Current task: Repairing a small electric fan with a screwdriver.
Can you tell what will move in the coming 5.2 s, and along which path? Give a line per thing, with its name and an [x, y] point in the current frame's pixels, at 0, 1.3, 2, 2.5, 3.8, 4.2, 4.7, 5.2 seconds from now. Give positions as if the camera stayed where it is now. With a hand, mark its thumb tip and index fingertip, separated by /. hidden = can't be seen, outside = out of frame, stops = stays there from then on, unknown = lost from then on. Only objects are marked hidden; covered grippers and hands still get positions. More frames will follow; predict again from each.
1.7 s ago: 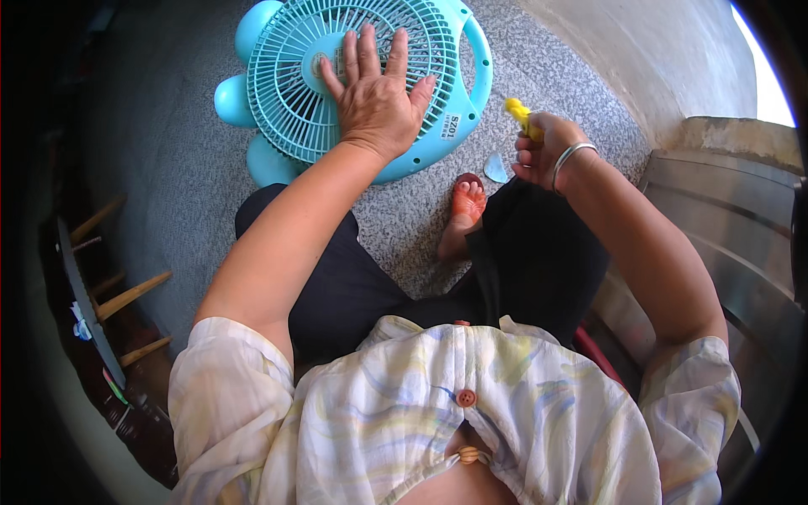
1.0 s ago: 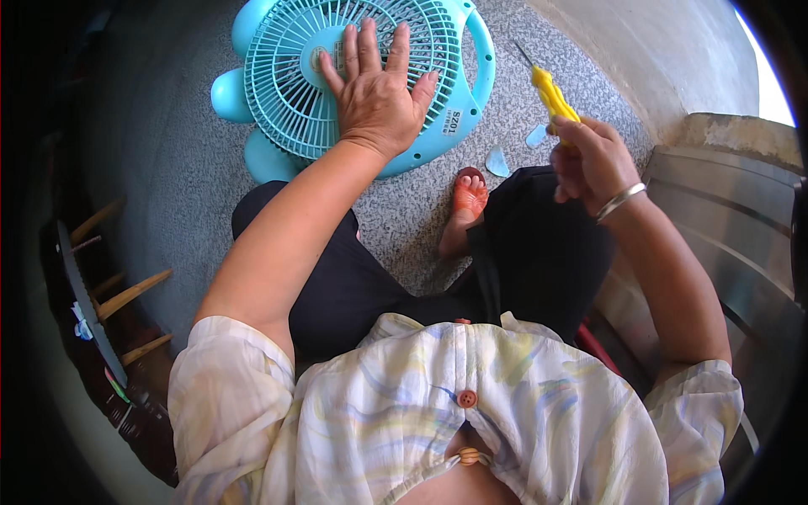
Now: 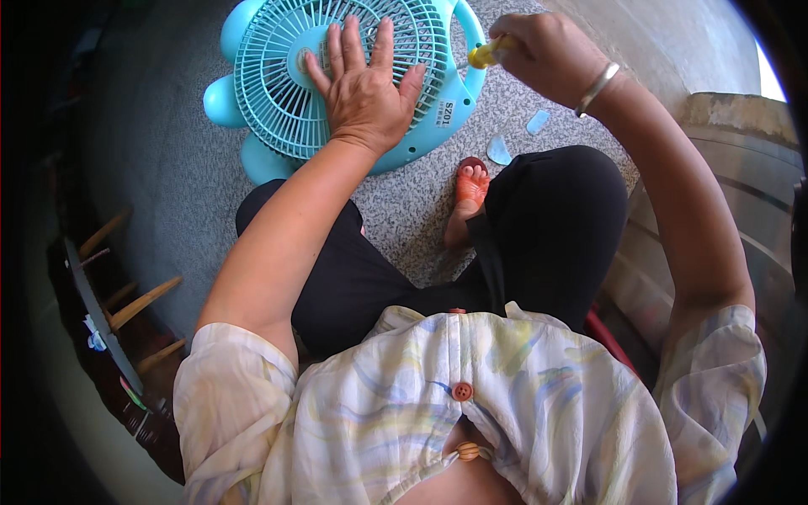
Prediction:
turquoise electric fan: [343, 63] hidden hidden [332, 78] [345, 67] stops
yellow-handled screwdriver: [487, 54] [489, 101] [486, 104] [482, 120] [478, 88] [484, 77] [476, 70] [486, 75]
right hand: [509, 58]/[503, 45] [510, 107]/[507, 90] [509, 113]/[503, 97] [510, 139]/[507, 122] [476, 98]/[500, 69] [474, 102]/[500, 83] [486, 104]/[485, 91] [494, 100]/[494, 87]

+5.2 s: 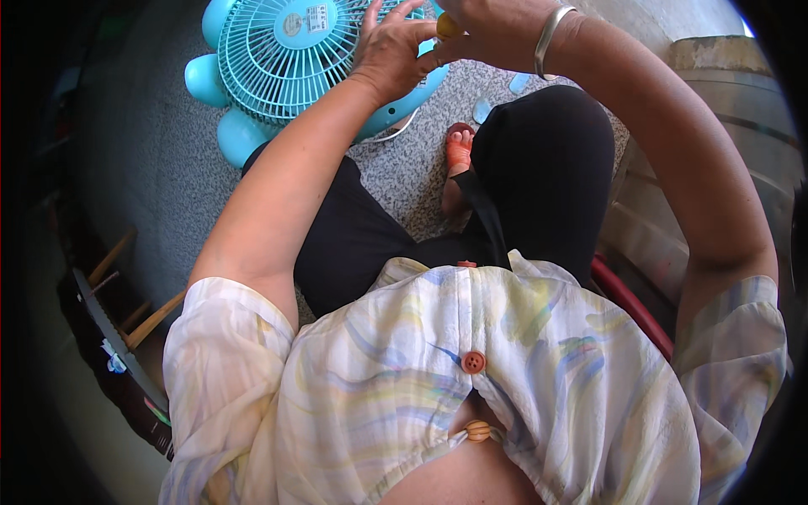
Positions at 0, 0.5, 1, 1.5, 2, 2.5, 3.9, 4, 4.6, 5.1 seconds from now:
yellow-handled screwdriver: [447, 28] [448, 41] [442, 39] [453, 39] [438, 41] [443, 46] [448, 48] [449, 49] hidden hidden
right hand: [458, 49]/[458, 38] [461, 43]/[465, 39] [460, 40]/[464, 30] [475, 38]/[481, 32] [455, 46]/[458, 29] [450, 44]/[460, 24] [437, 59]/[461, 43] [444, 59]/[463, 44] [449, 53]/[460, 35] [456, 51]/[457, 38]

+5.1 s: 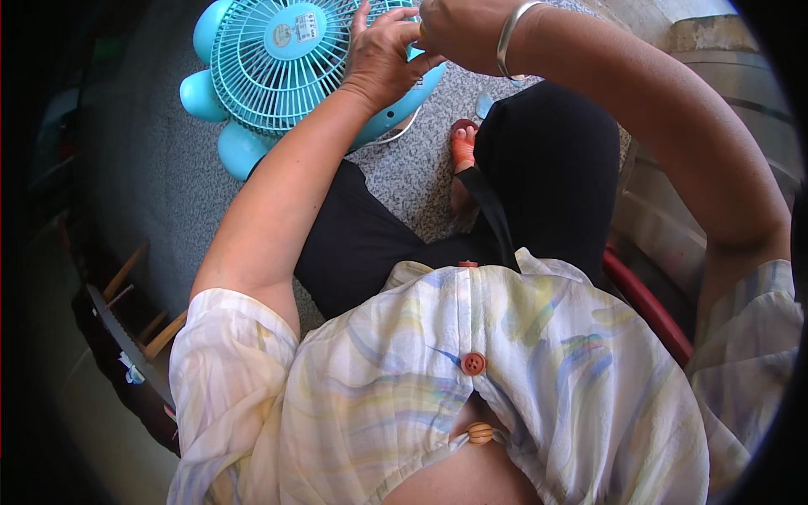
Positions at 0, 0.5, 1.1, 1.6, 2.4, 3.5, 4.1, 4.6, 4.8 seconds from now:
yellow-handled screwdriver: hidden [438, 45] [441, 45] [437, 29] [436, 28] [428, 31] [425, 31] [430, 27] [432, 26]
right hand: [450, 46]/[451, 33] [453, 37]/[457, 29] [448, 34]/[466, 29] [453, 39]/[447, 32] [451, 42]/[456, 32] [447, 44]/[462, 26] [440, 41]/[447, 30] stops

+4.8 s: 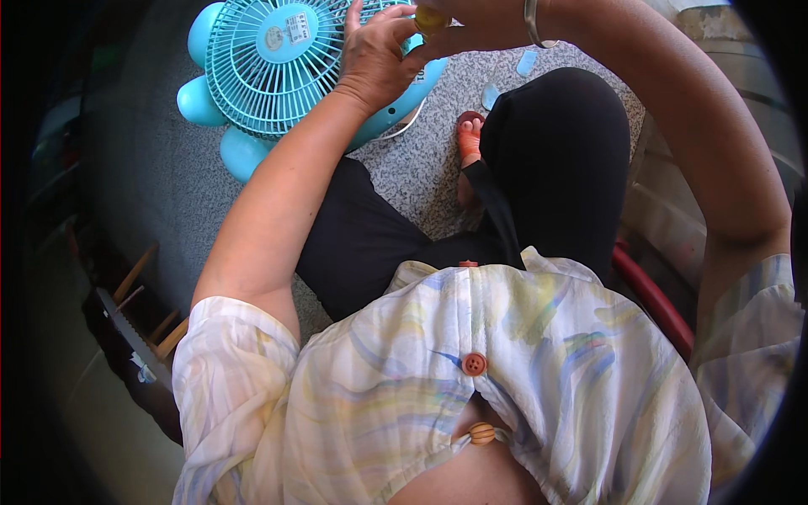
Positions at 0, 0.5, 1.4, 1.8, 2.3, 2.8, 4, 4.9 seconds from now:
turquoise electric fan: [306, 53] [306, 52] [313, 50] [315, 45] [318, 53] [319, 51] [198, 156] [222, 147]
yellow-handled screwdriver: [428, 21] [416, 28] [521, 29] [470, 118] [471, 117] [467, 140] [455, 122] [440, 122]
left hand: [436, 49]/[430, 32] [425, 54]/[421, 34] [402, 45]/[427, 19] [393, 46]/[413, 20] [387, 49]/[404, 26] [441, 47]/[422, 18] [157, 155]/[161, 160] [160, 153]/[163, 154]
right hand: [431, 40]/[442, 26] [434, 44]/[445, 26] outside [450, 64]/[445, 67] [450, 65]/[436, 50] [420, 85]/[418, 78] [412, 96]/[415, 92] [403, 92]/[406, 91]

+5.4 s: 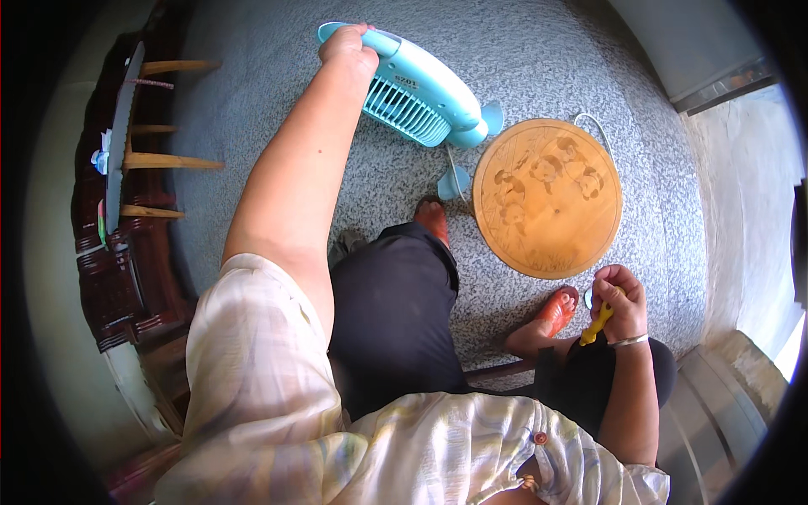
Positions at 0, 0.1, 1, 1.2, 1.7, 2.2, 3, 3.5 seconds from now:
turquoise electric fan: [410, 88] [408, 90] [403, 104] [386, 116] [373, 111] [190, 132] hidden hidden
yellow-handled screwdriver: [596, 326] [594, 326] [631, 292] [635, 287] [662, 440] hidden hidden hidden
white power cord with plug: [596, 122] [596, 122] [596, 122] [611, 120] [742, 268] hidden hidden hidden
left hand: [361, 23]/[353, 23] [361, 29]/[355, 28] [323, 38]/[331, 45] [300, 55]/[308, 62] [287, 77]/[303, 80] [123, 147]/[142, 143] unknown
right hand: [600, 281]/[599, 276] [600, 279]/[599, 275] [597, 252]/[597, 243] [595, 257]/[599, 254] [651, 431]/[644, 433] unknown

